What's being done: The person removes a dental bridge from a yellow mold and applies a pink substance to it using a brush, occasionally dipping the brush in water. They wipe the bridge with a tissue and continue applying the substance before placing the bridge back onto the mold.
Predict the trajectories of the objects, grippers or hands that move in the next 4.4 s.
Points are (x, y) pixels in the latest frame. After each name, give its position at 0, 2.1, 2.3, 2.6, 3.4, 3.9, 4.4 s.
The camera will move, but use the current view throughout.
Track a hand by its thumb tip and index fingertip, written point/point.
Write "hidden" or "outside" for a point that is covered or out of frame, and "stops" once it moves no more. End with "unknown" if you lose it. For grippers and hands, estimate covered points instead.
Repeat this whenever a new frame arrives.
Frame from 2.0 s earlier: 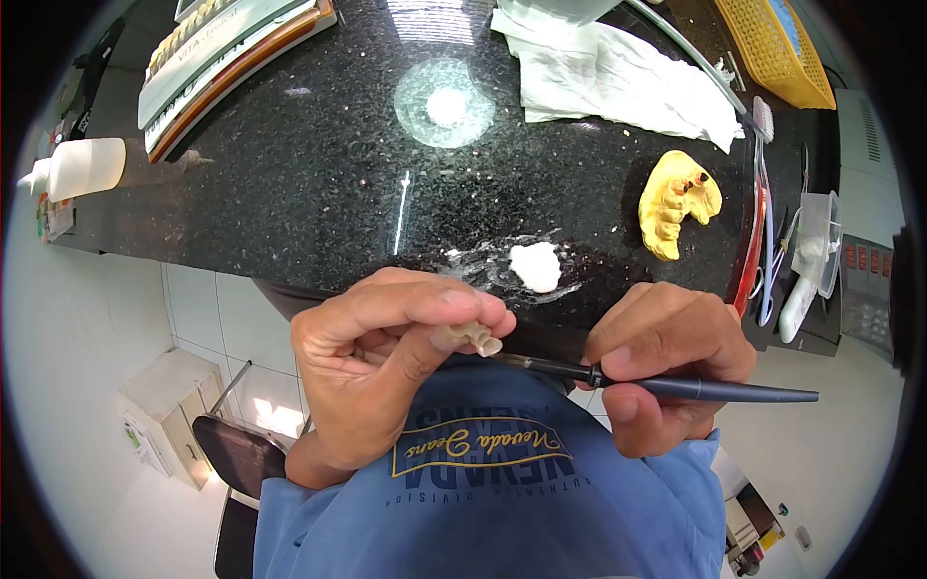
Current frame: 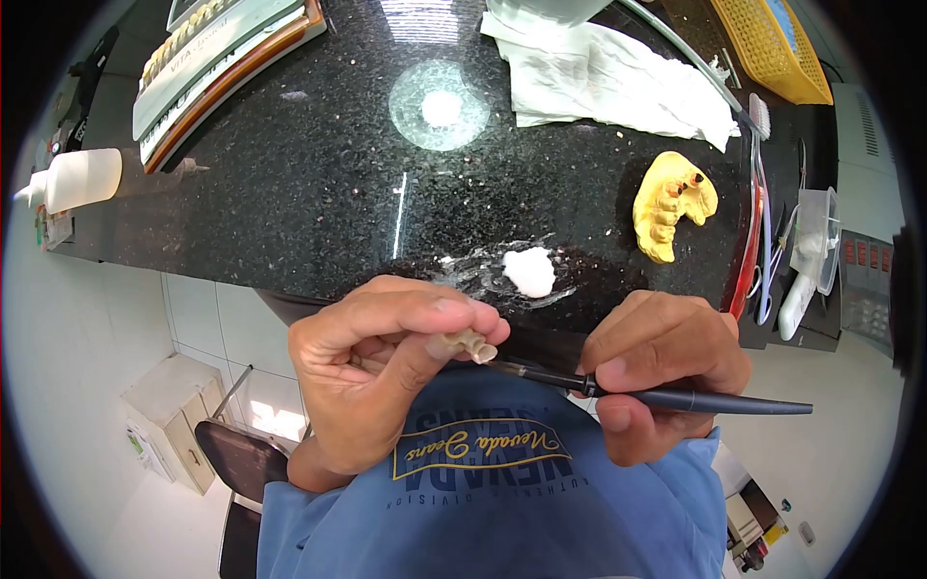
dental bridge: (471, 345) (473, 344) (472, 344) (471, 344) (469, 332) (440, 329) (418, 303)
dark-handled brush: (652, 397) (652, 397) (651, 394) (650, 395) hidden hidden (779, 184)

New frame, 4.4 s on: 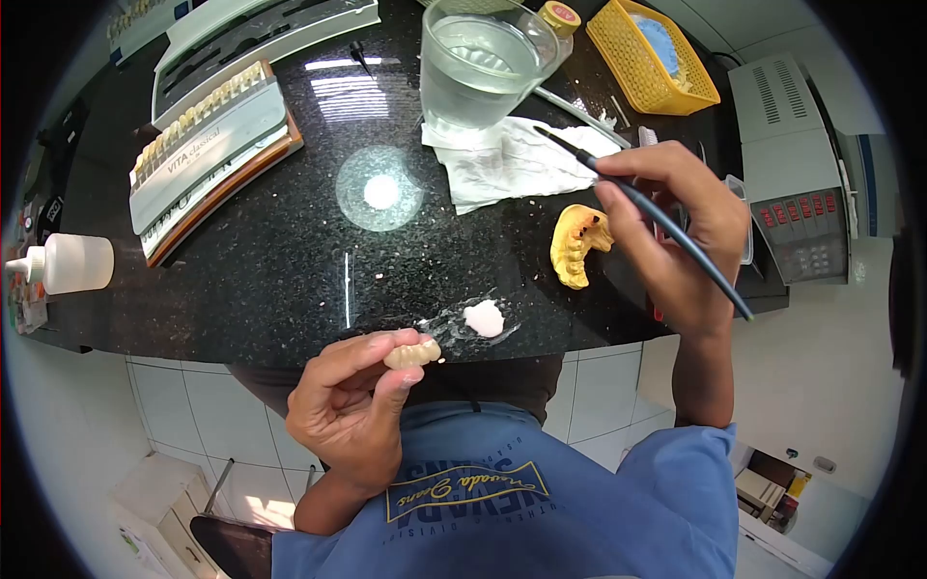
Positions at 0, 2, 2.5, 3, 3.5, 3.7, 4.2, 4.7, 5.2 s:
dental bridge: (413, 353) (427, 345) (427, 345) (428, 346) (381, 334) (348, 305) (289, 264) (316, 251) (343, 249)
dark-handled brush: (649, 207) (529, 377) (543, 371) (559, 364) (775, 161) (833, 94) hidden hidden (731, 187)
left hand: (411, 366)/(385, 340) (437, 363)/(406, 346) (437, 363)/(406, 345) (436, 364)/(406, 345) (384, 358)/(351, 345) (349, 324)/(310, 312) (280, 280)/(246, 263) (300, 265)/(288, 235) (330, 264)/(323, 242)
right hand: (612, 189)/(614, 166) (516, 396)/(536, 372) unknown

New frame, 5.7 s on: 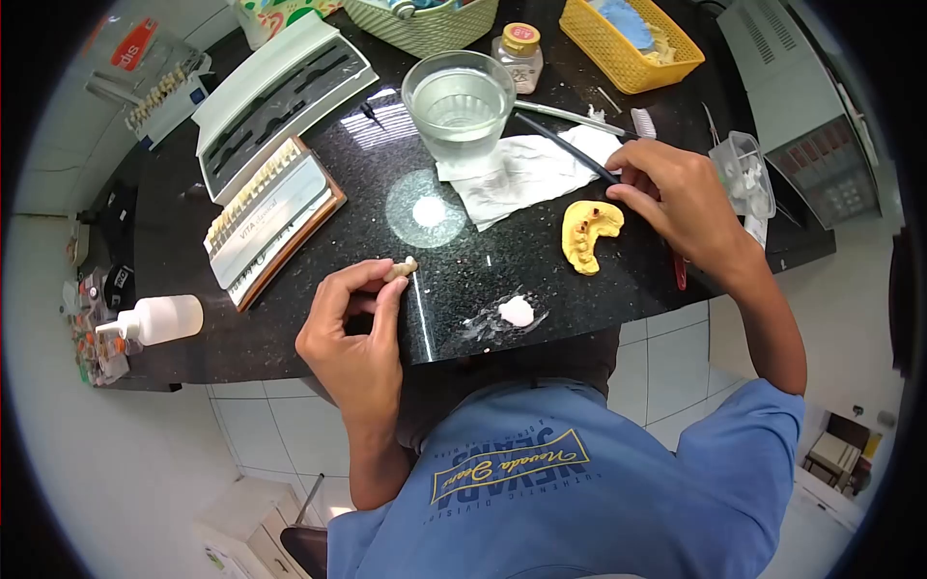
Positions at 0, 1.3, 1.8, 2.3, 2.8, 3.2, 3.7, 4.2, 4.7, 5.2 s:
green tissue pack: (282, 14) (282, 14) (278, 4) (227, 19) (241, 30) (241, 36) (227, 43) (228, 70) (240, 97) (240, 97)
white tissue sheet: hidden hidden hidden hidden hidden (218, 21) outside (205, 10) outside (223, 4)
left hand: (395, 281)/(385, 268) (237, 38)/(220, 38) (220, 56)/(196, 57) (227, 50)/(171, 67) (210, 74)/(179, 48) (207, 85)/(177, 59) (202, 105)/(180, 83) (182, 40)/(181, 37) (179, 29)/(148, 30) (239, 1)/(240, 8)
right hand: (619, 192)/(626, 170) outside outside (217, 5)/(221, 0) (246, 21)/(227, 32) (222, 42)/(239, 22) unknown

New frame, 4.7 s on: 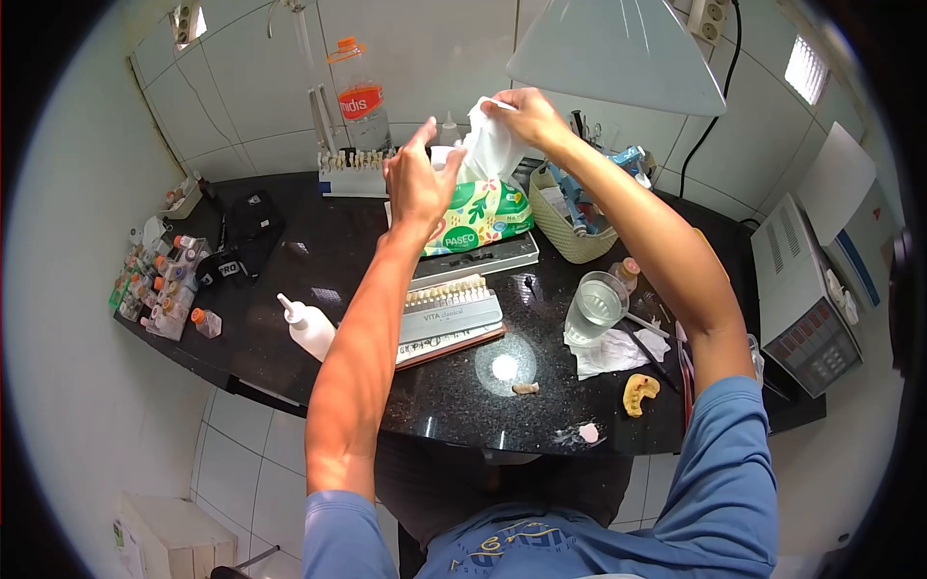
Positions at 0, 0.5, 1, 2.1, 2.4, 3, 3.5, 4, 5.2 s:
dental bridge: (526, 388) (526, 388) (526, 388) (547, 409) (559, 422) (552, 425) (549, 425) (561, 428) (625, 378)
white tissue sheet: (492, 142) (499, 164) (601, 282) (598, 388) (575, 400) (566, 430) (560, 434) (574, 426) (621, 359)
left hand: (459, 150)/(432, 124) (491, 159)/(483, 160) (513, 190)/(484, 115) (541, 411)/(544, 400) (549, 423)/(552, 406) (553, 430)/(556, 410) (552, 432)/(552, 410) (558, 430)/(556, 411) (629, 372)/(631, 358)
right hand: (484, 100)/(490, 108) (465, 143)/(484, 136) (594, 305)/(587, 288) (617, 389)/(620, 383) (605, 394)/(604, 386) (589, 433)/(584, 412) (580, 441)/(577, 422) (593, 427)/(591, 409) (635, 417)/(653, 374)

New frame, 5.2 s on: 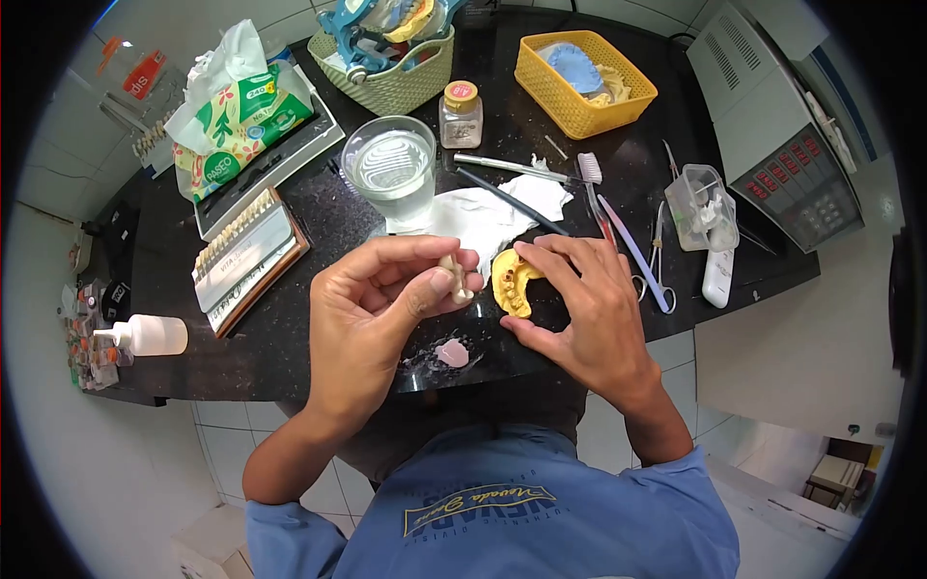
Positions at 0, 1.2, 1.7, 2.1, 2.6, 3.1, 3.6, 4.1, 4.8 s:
dental bridge: (455, 278) (437, 339) (442, 343) (446, 344) (449, 344) (450, 343) (451, 346) (449, 352) (451, 354)
yellow dental mold: (513, 279) (482, 335) (479, 341) (479, 342) (481, 343) (483, 343) (483, 347) stops
left hand: (442, 274)/(450, 244) (427, 338)/(425, 310) (433, 345)/(433, 314) (439, 347)/(440, 315) (444, 345)/(442, 316) (436, 350)/(438, 325) (445, 355)/(441, 326) (441, 367)/(435, 334) (445, 370)/(437, 344)
right hand: (523, 322)/(532, 251) (478, 390)/(493, 277) (476, 400)/(482, 281) (478, 402)/(478, 282) (478, 401)/(475, 281) (478, 399)/(476, 282) (480, 410)/(477, 294) (478, 413)/(475, 305) (481, 415)/(474, 307)

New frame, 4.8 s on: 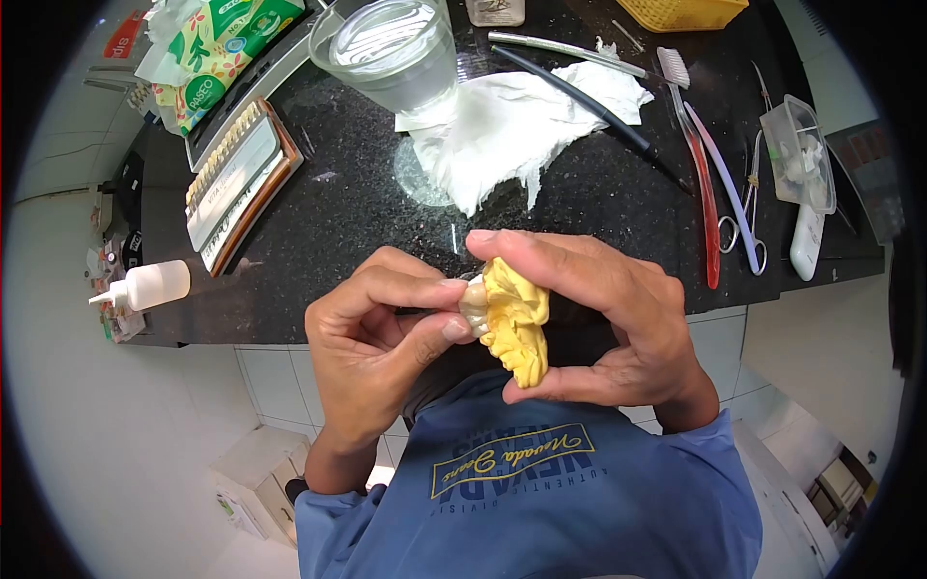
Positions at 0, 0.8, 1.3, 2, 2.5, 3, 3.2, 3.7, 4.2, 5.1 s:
dental bridge: (474, 305) (472, 310) (476, 313) (482, 316) (489, 367) (496, 373) (499, 376) (482, 361) (471, 324) (460, 303)
yellow dental mold: (514, 318) (517, 321) (522, 316) (523, 303) (546, 361) (552, 374) (548, 364) (533, 353) (519, 352) hidden
left hand: (463, 327)/(452, 292) (463, 331)/(450, 282) (465, 338)/(452, 290) (473, 338)/(471, 318) (467, 370)/(466, 349) unknown
right hand: (507, 396)/(504, 245) (512, 399)/(516, 256) (518, 398)/(532, 242) (563, 375)/(502, 192) (699, 365)/(496, 285) (711, 373)/(487, 285) (707, 375)/(488, 282) (654, 395)/(491, 253) (508, 433)/(571, 230) unknown

